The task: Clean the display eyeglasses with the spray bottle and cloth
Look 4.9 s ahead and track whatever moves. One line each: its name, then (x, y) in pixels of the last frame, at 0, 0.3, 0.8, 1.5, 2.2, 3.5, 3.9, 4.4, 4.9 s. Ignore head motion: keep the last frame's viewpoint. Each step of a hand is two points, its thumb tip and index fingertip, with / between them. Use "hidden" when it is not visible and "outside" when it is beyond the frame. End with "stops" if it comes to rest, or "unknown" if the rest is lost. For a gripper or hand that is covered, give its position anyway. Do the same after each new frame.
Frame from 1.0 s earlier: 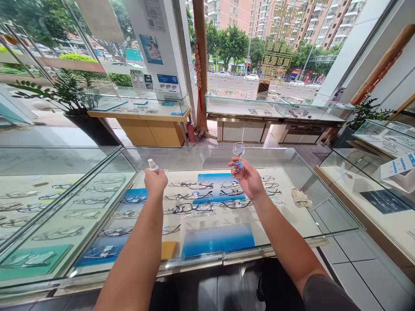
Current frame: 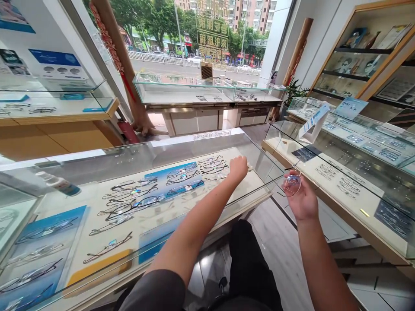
beige cleaning cloth: (249, 167) (248, 163) (179, 158) (134, 166) (143, 171) (142, 172) (148, 172) stops
thin metal-framed eyeglasses: (292, 182) (295, 183) (242, 162) (143, 151) (154, 152) stops
left hand: (246, 167)/(246, 164) (243, 155)/(242, 156) (182, 134)/(178, 142) (109, 153)/(113, 154) (142, 169)/(133, 148) (124, 160)/(140, 158) (131, 162)/(143, 156) (138, 177)/(143, 154) (139, 177)/(144, 157)
right hand: (301, 175)/(292, 172) (304, 177)/(295, 174) (247, 166)/(237, 165) (147, 150)/(142, 155) (155, 154)/(149, 158) (155, 153)/(150, 157) stops

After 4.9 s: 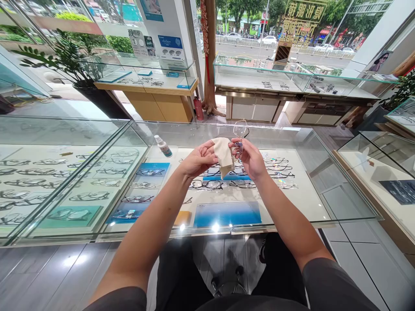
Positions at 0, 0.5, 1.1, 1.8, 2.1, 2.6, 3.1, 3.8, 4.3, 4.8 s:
beige cleaning cloth: (223, 155) (223, 156) (223, 156) (228, 163) (227, 162) (228, 163) (226, 166) (223, 166) (225, 161) (226, 158)
thin metal-framed eyeglasses: (239, 139) (238, 139) (235, 141) (233, 143) (235, 143) (229, 144) (230, 146) stops
left hand: (220, 162)/(224, 141) (221, 155)/(224, 143) (223, 158)/(223, 142) (232, 156)/(233, 156) (233, 154)/(235, 153) (234, 158)/(232, 155) (230, 152)/(232, 157) (230, 152)/(228, 155) (234, 159)/(231, 154) (236, 164)/(232, 156)
right hand: (241, 141)/(233, 141) (241, 141)/(232, 142) (238, 144)/(229, 144) (233, 147)/(224, 147) (234, 146)/(227, 143) (230, 148)/(223, 145) (231, 148)/(221, 148) (226, 152)/(221, 151) (223, 156)/(222, 147) (223, 154)/(224, 149)

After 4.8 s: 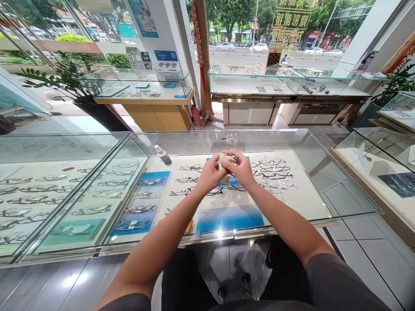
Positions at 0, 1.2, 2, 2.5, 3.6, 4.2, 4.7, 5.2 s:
beige cleaning cloth: (225, 162) (226, 166) (226, 165) (224, 168) (218, 154) (216, 163) (219, 159) (220, 161)
thin metal-framed eyeglasses: (230, 149) (231, 148) (228, 148) (226, 149) (223, 153) (218, 158) (221, 157) (221, 156)
left hand: (234, 168)/(230, 160) (233, 160)/(233, 164) (231, 161)/(231, 160) (225, 154)/(227, 162) (214, 147)/(215, 143) (219, 154)/(219, 155) (222, 156)/(221, 149) (220, 153)/(219, 150)
right hand: (222, 159)/(222, 154) (229, 152)/(223, 156) (228, 152)/(225, 154) (225, 155)/(223, 156) (219, 162)/(220, 165) (217, 166)/(218, 171) (222, 160)/(221, 165) (223, 158)/(224, 164)

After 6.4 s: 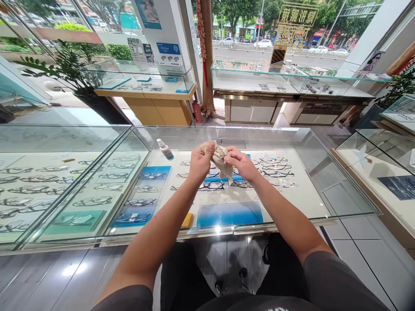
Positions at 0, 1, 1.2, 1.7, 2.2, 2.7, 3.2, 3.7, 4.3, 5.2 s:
beige cleaning cloth: (220, 160) (222, 162) (218, 160) (217, 146) (223, 154) (216, 157) (218, 155) (227, 144) (225, 152) (221, 146)
thin metal-framed eyeglasses: (222, 153) (221, 153) (221, 155) (235, 144) (228, 148) (221, 156) (222, 154) (222, 152) (220, 155) (227, 150)
left hand: (216, 143)/(217, 151) (223, 148)/(219, 153) (213, 143)/(215, 155) (201, 137)/(211, 136) (215, 148)/(219, 139) (219, 149)/(215, 147) (222, 147)/(212, 148) (223, 149)/(223, 142) (217, 144)/(219, 150) (206, 136)/(215, 139)
right hand: (223, 157)/(226, 165) (221, 159)/(221, 166) (220, 159)/(220, 166) (238, 144)/(237, 150) (228, 152)/(228, 159) (222, 160)/(224, 165) (222, 159)/(225, 165) (221, 158)/(223, 165) (218, 160)/(219, 165) (230, 151)/(229, 156)

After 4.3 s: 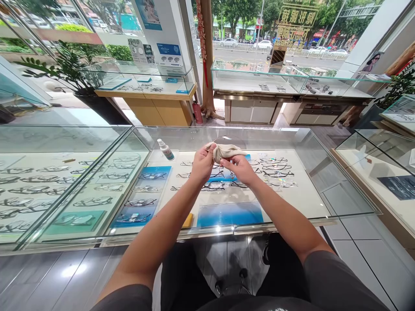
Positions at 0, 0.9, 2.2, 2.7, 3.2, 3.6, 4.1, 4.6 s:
beige cleaning cloth: (225, 152) (219, 147) (228, 159) (224, 151) (214, 156) (201, 154) (181, 138) (179, 145)
thin metal-framed eyeglasses: (220, 155) (227, 150) (237, 149) (260, 127) (255, 136) (242, 134) (249, 136) (248, 137)
left hand: (217, 144)/(219, 150) (207, 136)/(215, 140) (235, 157)/(234, 156) (214, 140)/(221, 140) (217, 141)/(225, 141) (213, 141)/(223, 144) (187, 132)/(188, 132) (196, 143)/(185, 143)
right hand: (218, 160)/(219, 165) (230, 151)/(229, 156) (239, 143)/(237, 148) (261, 131)/(258, 135) (237, 150)/(237, 152) (232, 145)/(230, 145) (238, 147)/(238, 148) (247, 143)/(244, 145)

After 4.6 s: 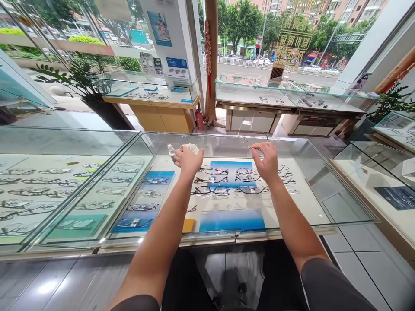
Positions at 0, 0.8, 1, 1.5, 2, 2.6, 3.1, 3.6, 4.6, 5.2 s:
thin metal-framed eyeglasses: (254, 144) (239, 154) (238, 154) (240, 149) (240, 143) (254, 100) (250, 107) (251, 107) (254, 107) (253, 110)
left hand: (203, 149)/(193, 149) (238, 163)/(232, 148) (238, 164)/(231, 149) (233, 157)/(223, 146) (229, 149)/(218, 135) (240, 115)/(223, 89) (241, 118)/(227, 99) (241, 115)/(227, 96) (244, 116)/(226, 101) (247, 118)/(231, 106)
right hand: (253, 150)/(250, 152) (244, 157)/(243, 160) (245, 156)/(244, 160) (278, 143)/(271, 142) (283, 124)/(283, 141) (281, 120)/(293, 92) (266, 121)/(274, 102) (268, 118)/(275, 105) (275, 118)/(280, 99) (274, 119)/(276, 105)

